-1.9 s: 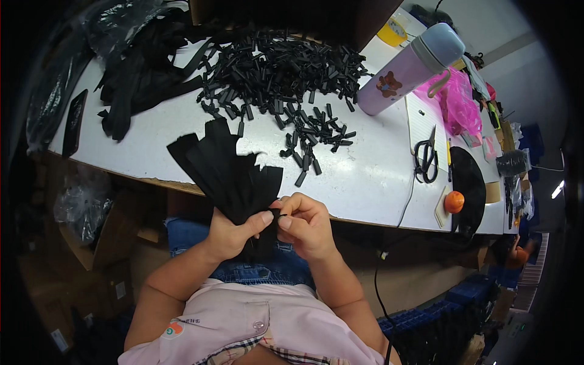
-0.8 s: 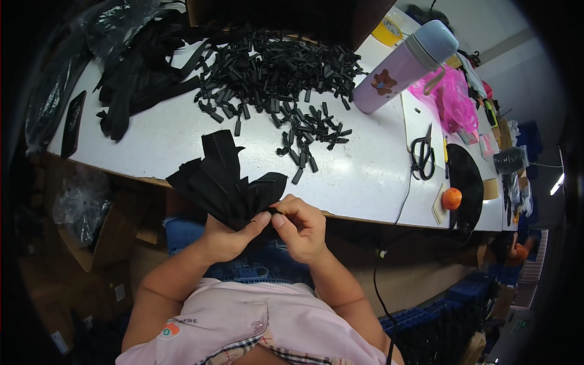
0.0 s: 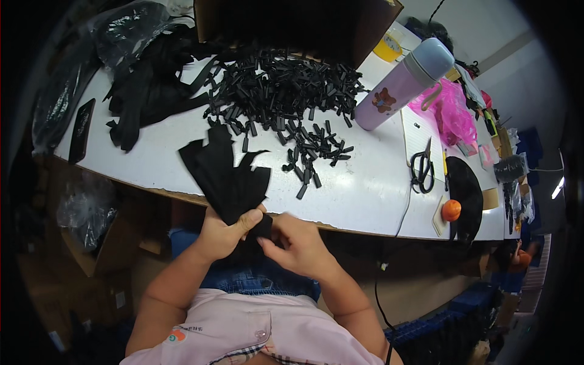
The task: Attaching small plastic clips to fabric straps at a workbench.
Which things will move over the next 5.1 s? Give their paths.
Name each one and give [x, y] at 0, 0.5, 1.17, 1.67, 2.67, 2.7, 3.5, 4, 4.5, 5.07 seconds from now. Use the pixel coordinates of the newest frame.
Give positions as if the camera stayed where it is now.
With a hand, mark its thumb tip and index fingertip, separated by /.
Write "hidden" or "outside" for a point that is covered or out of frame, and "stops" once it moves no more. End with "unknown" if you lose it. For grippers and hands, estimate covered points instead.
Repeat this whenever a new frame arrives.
bundle of black fabric straps: [232, 185] [230, 191] [208, 212] [220, 192] [227, 197] [224, 197] [225, 196] [233, 209] [208, 182] [241, 192]
small black plastic clip: hidden hidden hidden [306, 162] [264, 194] [265, 191] [273, 214] hidden hidden hidden
left hand: [259, 216]/[260, 204] [266, 230]/[269, 218] [255, 225]/[251, 216] [258, 219]/[257, 206] [270, 216]/[269, 206] [268, 215]/[267, 204] [271, 221]/[274, 209] [270, 225]/[273, 212] [251, 203]/[251, 202] [265, 224]/[271, 220]
right hand: [263, 244]/[270, 229] [283, 226]/[279, 227] [266, 207]/[267, 206] [316, 162]/[311, 158] [280, 216]/[275, 207] [277, 217]/[273, 207] [278, 220]/[280, 220] [278, 225]/[276, 224] [263, 248]/[269, 240] [453, 347]/[402, 355]

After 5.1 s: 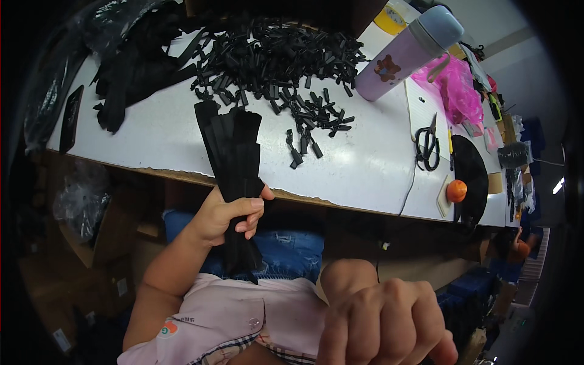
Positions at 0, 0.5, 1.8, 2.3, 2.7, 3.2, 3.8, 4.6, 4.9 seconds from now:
bundle of black fabric straps: [235, 166] [240, 165] [239, 157] [225, 159] [210, 153] [157, 167] [211, 156] [196, 163] [204, 184]
left hand: [261, 201]/[269, 197] [267, 202]/[271, 195] [270, 196]/[271, 189] [264, 203]/[262, 187] [258, 185]/[263, 177] [209, 164]/[220, 158] [254, 187]/[263, 176] [243, 198]/[254, 187] [254, 193]/[260, 180]
right hand: [464, 359]/[409, 364] [478, 332]/[420, 359] outside/[272, 363] [247, 199]/[243, 181] [421, 194]/[433, 192] [324, 192]/[323, 187] [260, 200]/[260, 174] [424, 207]/[423, 205] [261, 196]/[263, 184]

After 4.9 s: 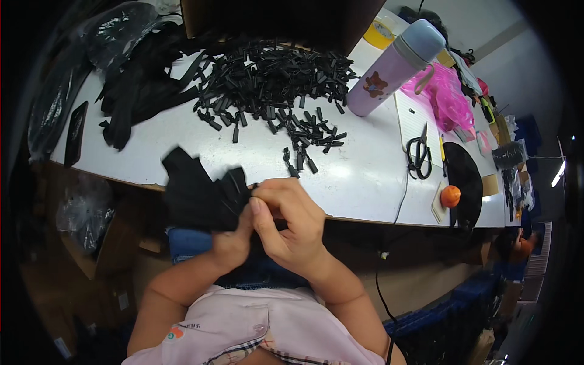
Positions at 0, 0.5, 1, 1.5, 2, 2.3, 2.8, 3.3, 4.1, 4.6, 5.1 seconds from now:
bundle of black fabric straps: [208, 199] [227, 176] [251, 193] [221, 201] [216, 192] [217, 186] [225, 191] [217, 190] [223, 196] [223, 203] [221, 192]
small black plastic clip: hidden hidden [309, 164] [309, 164] [309, 164] [307, 165] [276, 188] [269, 199] [275, 210] hidden hidden
left hand: [253, 206]/[258, 194] [261, 206]/[268, 207] [260, 216]/[276, 224] [271, 222]/[269, 213] [258, 209]/[259, 207] [259, 208]/[260, 201] [270, 213]/[270, 205] [266, 213]/[267, 199] [270, 220]/[272, 208] [270, 224]/[272, 212] [256, 207]/[257, 205]
right hand: [259, 207]/[261, 197] [300, 179]/[319, 147] [282, 225]/[280, 219] [275, 221]/[277, 221] [300, 175]/[312, 160] [308, 173]/[318, 157] [285, 213]/[284, 204] [279, 214]/[281, 206] [275, 220]/[275, 219] [276, 223]/[272, 222] [263, 234]/[269, 227]

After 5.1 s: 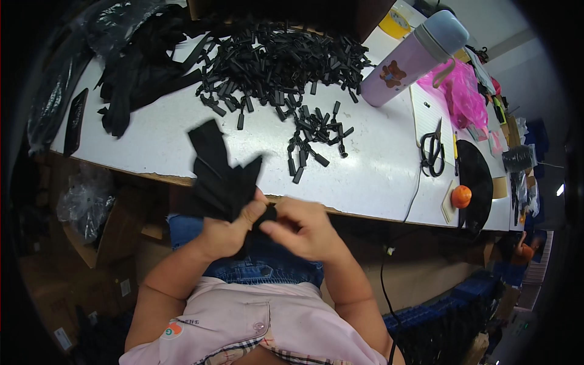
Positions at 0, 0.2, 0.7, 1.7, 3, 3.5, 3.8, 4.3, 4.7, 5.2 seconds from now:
bundle of black fabric straps: [224, 182] [228, 169] [220, 175] [235, 178] [232, 184] [233, 186] [236, 188] [240, 189] [246, 191] [242, 193]
small black plastic clip: [342, 149] [342, 149] [342, 149] [321, 171] [281, 190] [283, 207] hidden hidden hidden hidden
left hand: [261, 200]/[263, 198] [259, 199]/[260, 191] [267, 208]/[265, 198] [278, 208]/[280, 197] [276, 212]/[279, 200] [275, 214]/[281, 198] [281, 218]/[282, 204] [284, 221]/[281, 202] [278, 216]/[280, 199] [277, 219]/[278, 210]
right hand: [268, 228]/[275, 221] [264, 217]/[269, 201] [279, 210]/[276, 208] [325, 179]/[326, 173] [286, 211]/[286, 208] [283, 214]/[284, 213] [285, 216]/[285, 214] [289, 211]/[292, 201] [286, 214]/[291, 207] [289, 218]/[291, 207]

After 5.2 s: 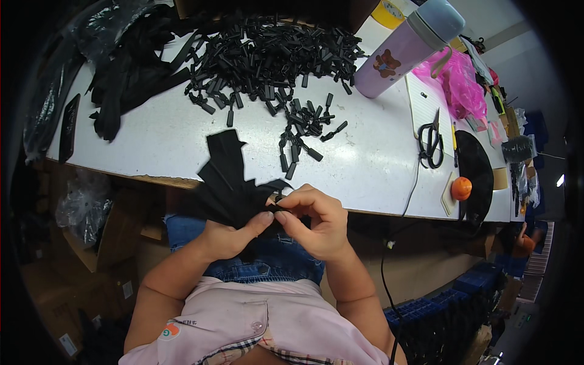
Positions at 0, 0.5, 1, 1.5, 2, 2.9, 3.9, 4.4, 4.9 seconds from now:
bundle of black fabric straps: [232, 192] [228, 165] [225, 171] [235, 176] [221, 171] [228, 172] [219, 181] [223, 174] [222, 177]
small black plastic clip: [340, 128] [340, 128] [340, 128] [340, 128] [340, 128] [350, 130] [273, 194] [274, 206] [270, 182]
left hand: [269, 217]/[269, 208] [258, 198]/[260, 195] [260, 211]/[262, 202] [266, 220]/[268, 212] [263, 209]/[263, 198] [266, 198]/[264, 186] [266, 204]/[267, 188] stops
right hand: [281, 216]/[283, 205] [266, 211]/[264, 189] [269, 209]/[274, 200] [272, 210]/[275, 205] [275, 207]/[278, 206] [332, 144]/[333, 137] [275, 204]/[280, 197] [279, 209]/[282, 207] [275, 206]/[277, 205]

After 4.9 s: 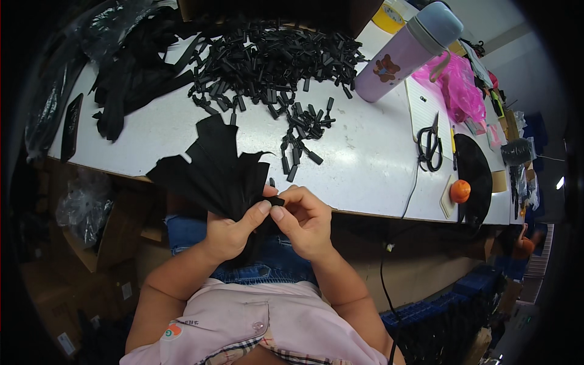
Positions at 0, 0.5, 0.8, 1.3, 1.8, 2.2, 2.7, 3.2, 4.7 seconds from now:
bundle of black fabric straps: [224, 178] [226, 172] [225, 178] [223, 172] [222, 172] [224, 170] [230, 171] [249, 183] [225, 182]
small black plastic clip: [272, 183] [277, 201] hidden hidden hidden hidden hidden hidden hidden
small black plastic clip: [314, 158] [314, 158] [314, 158] [314, 158] [314, 155] [314, 154] [307, 163] [276, 195] [276, 195]
left hand: [265, 208]/[268, 191] [265, 207]/[269, 194] [258, 194]/[258, 191] [265, 216]/[263, 199] [260, 199]/[260, 194] [261, 196]/[261, 188] [271, 198]/[268, 188] [271, 202]/[270, 187] [266, 200]/[270, 185]
right hand: [275, 207]/[277, 206] [276, 213]/[275, 208] [266, 230]/[273, 222] [273, 213]/[275, 211] [301, 168]/[301, 158] [323, 156]/[324, 147] [311, 175]/[311, 166] [286, 202]/[283, 195] [275, 202]/[276, 203]

